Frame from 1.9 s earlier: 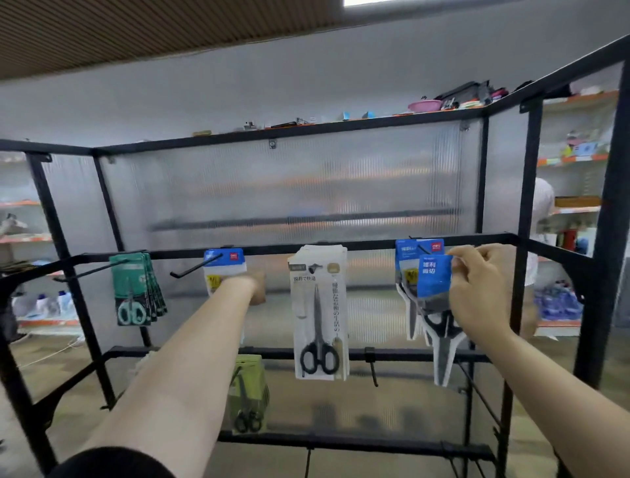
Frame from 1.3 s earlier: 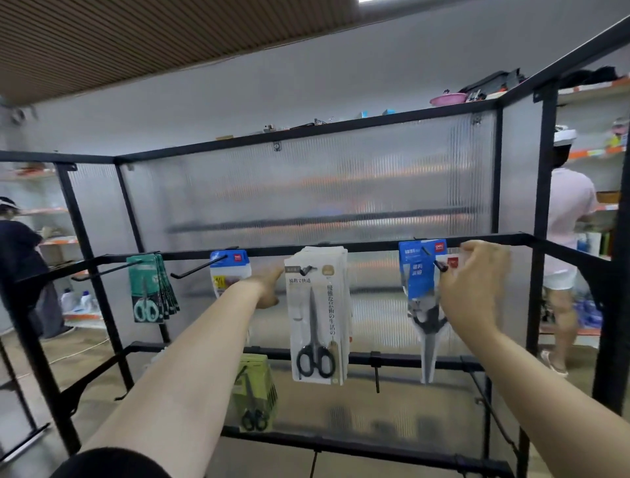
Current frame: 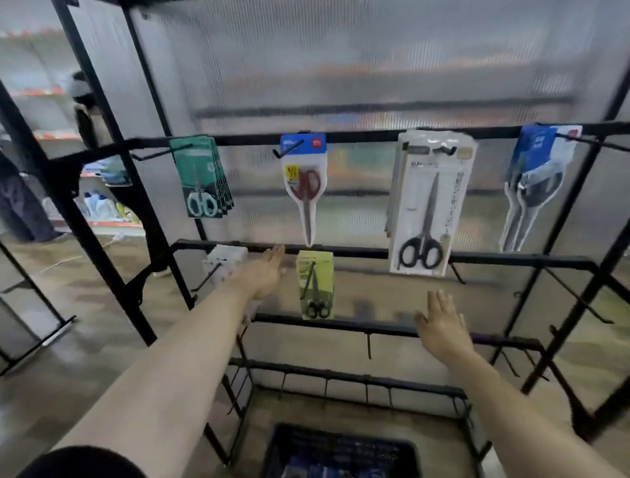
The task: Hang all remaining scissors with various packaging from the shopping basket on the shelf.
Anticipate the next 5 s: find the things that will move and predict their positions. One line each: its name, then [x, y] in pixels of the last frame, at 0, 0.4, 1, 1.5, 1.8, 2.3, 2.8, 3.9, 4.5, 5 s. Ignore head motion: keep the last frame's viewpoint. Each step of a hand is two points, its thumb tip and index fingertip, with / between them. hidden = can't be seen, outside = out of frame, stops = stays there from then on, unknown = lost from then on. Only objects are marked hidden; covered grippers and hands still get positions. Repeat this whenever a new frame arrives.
blue-and-white pack of black scissors: hidden outside outside outside outside outside [301, 412] [385, 294] [544, 241] [610, 221]
blue-and-white pack of black scissors: hidden outside outside outside outside outside [323, 401] [430, 285] outside outside
left hand: [283, 267]/[280, 244] [264, 368]/[262, 350] outside/[298, 474] outside outside outside [301, 386]/[301, 383] [398, 247]/[391, 247] [553, 182]/[541, 183] outside/[627, 137]
right hand: [417, 309]/[432, 287] [367, 397]/[381, 375] outside outside outside outside [328, 377]/[325, 383] [448, 233]/[442, 236] outside outside

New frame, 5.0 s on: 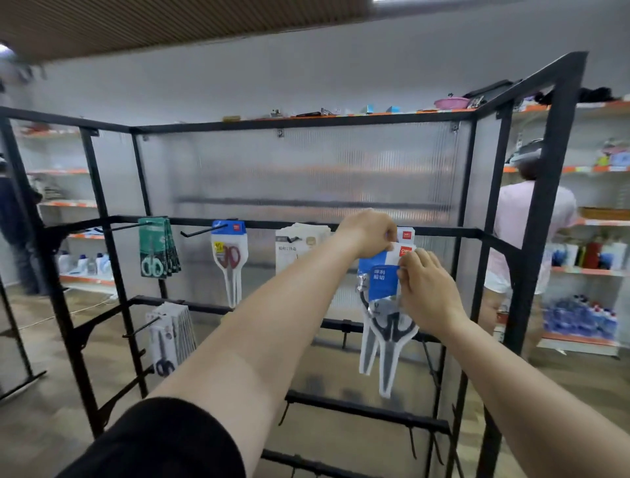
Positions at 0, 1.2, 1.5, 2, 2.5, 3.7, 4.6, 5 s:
blue-and-white pack of black scissors: [374, 291] [382, 276] [381, 276] [384, 267] hidden hidden hidden hidden
blue-and-white pack of black scissors: [393, 320] [394, 293] [396, 297] [391, 278] stops
left hand: [393, 240]/[392, 237] [396, 236]/[397, 236] [394, 230]/[393, 230] [376, 214]/[371, 219] [360, 268]/[362, 252] outside/[201, 462] outside outside
right hand: [400, 268]/[403, 272] [408, 243]/[407, 243] [400, 244]/[396, 240] [398, 252]/[401, 246] [366, 302]/[366, 281] [234, 474]/[259, 447] outside outside

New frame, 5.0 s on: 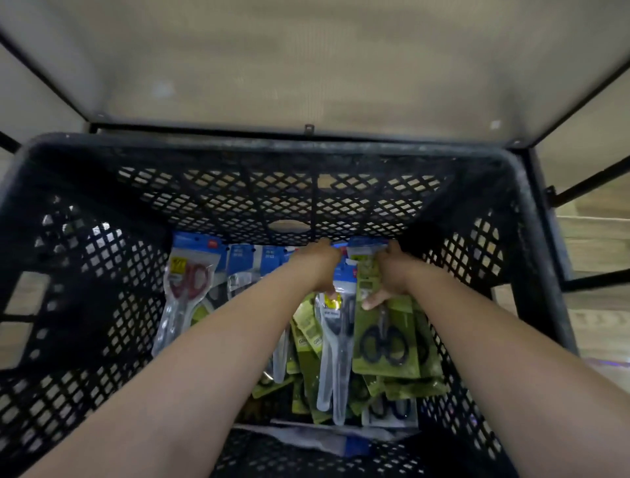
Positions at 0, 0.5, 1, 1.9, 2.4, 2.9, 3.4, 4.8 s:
blue pack of dark scissors with yellow sticker: [340, 320] [328, 324] [239, 353] hidden hidden hidden hidden hidden
green pack of black scissors: [384, 320] [374, 347] [326, 383] hidden hidden hidden hidden hidden
left hand: [333, 292]/[336, 254] [317, 282]/[317, 262] [205, 294]/[224, 286] unknown
right hand: [363, 306]/[378, 249] [380, 258]/[378, 251] [376, 256]/[350, 251] unknown

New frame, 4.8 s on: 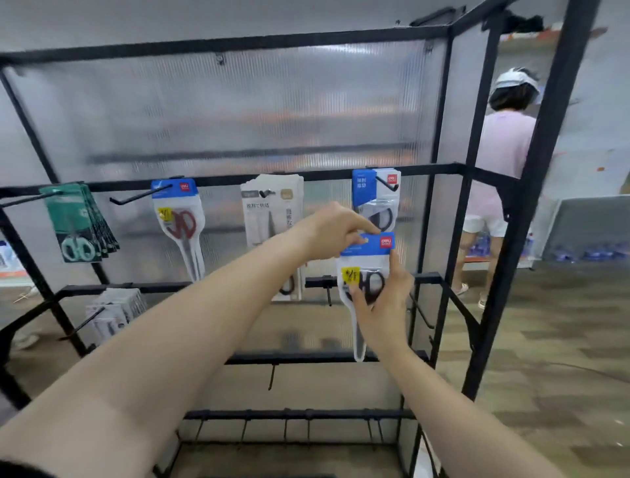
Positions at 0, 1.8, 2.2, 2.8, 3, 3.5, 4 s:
blue pack of dark scissors with yellow sticker: [364, 283] [386, 232] stops
left hand: [365, 234]/[376, 227] [315, 400]/[318, 380] outside/[226, 458] outside outside outside outside
right hand: [354, 287]/[389, 249] [316, 423]/[320, 400] outside/[274, 463] outside outside outside outside

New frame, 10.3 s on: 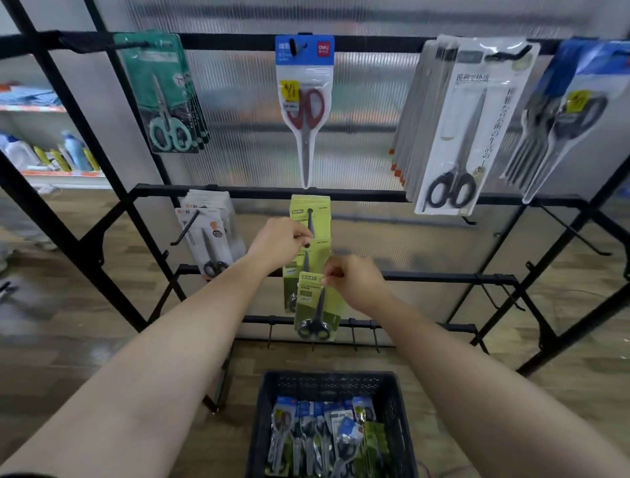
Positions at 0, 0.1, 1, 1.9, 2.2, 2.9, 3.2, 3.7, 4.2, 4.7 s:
green pack of black scissors: [299, 266] [301, 256] [299, 224] hidden hidden hidden hidden hidden hidden hidden
green pack of black scissors: [318, 307] [317, 297] [307, 263] [310, 231] [310, 231] hidden hidden hidden hidden hidden
blue-and-white pack of black scissors: [306, 429] [306, 429] [306, 429] [306, 429] [306, 429] [306, 429] [306, 429] [312, 444] [313, 440] [304, 396]
green pack of black scissors: [376, 448] [376, 448] [376, 448] [376, 448] [376, 448] [376, 448] [376, 448] [365, 455] [360, 452] [341, 396]
left hand: [307, 234]/[312, 236] [301, 231]/[310, 235] [286, 207]/[288, 215] [308, 338]/[305, 302] [322, 386]/[319, 356] [317, 427]/[315, 407] [306, 419]/[307, 402] [311, 433]/[308, 413] [308, 424]/[304, 417] [296, 378]/[295, 379]
right hand: [322, 278]/[322, 282] [321, 265]/[318, 270] [312, 224]/[314, 224] [337, 333]/[339, 310] [357, 386]/[358, 362] [371, 435]/[369, 413] [364, 436]/[364, 410] [361, 448]/[369, 412] [366, 428]/[368, 419] [355, 383]/[348, 376]

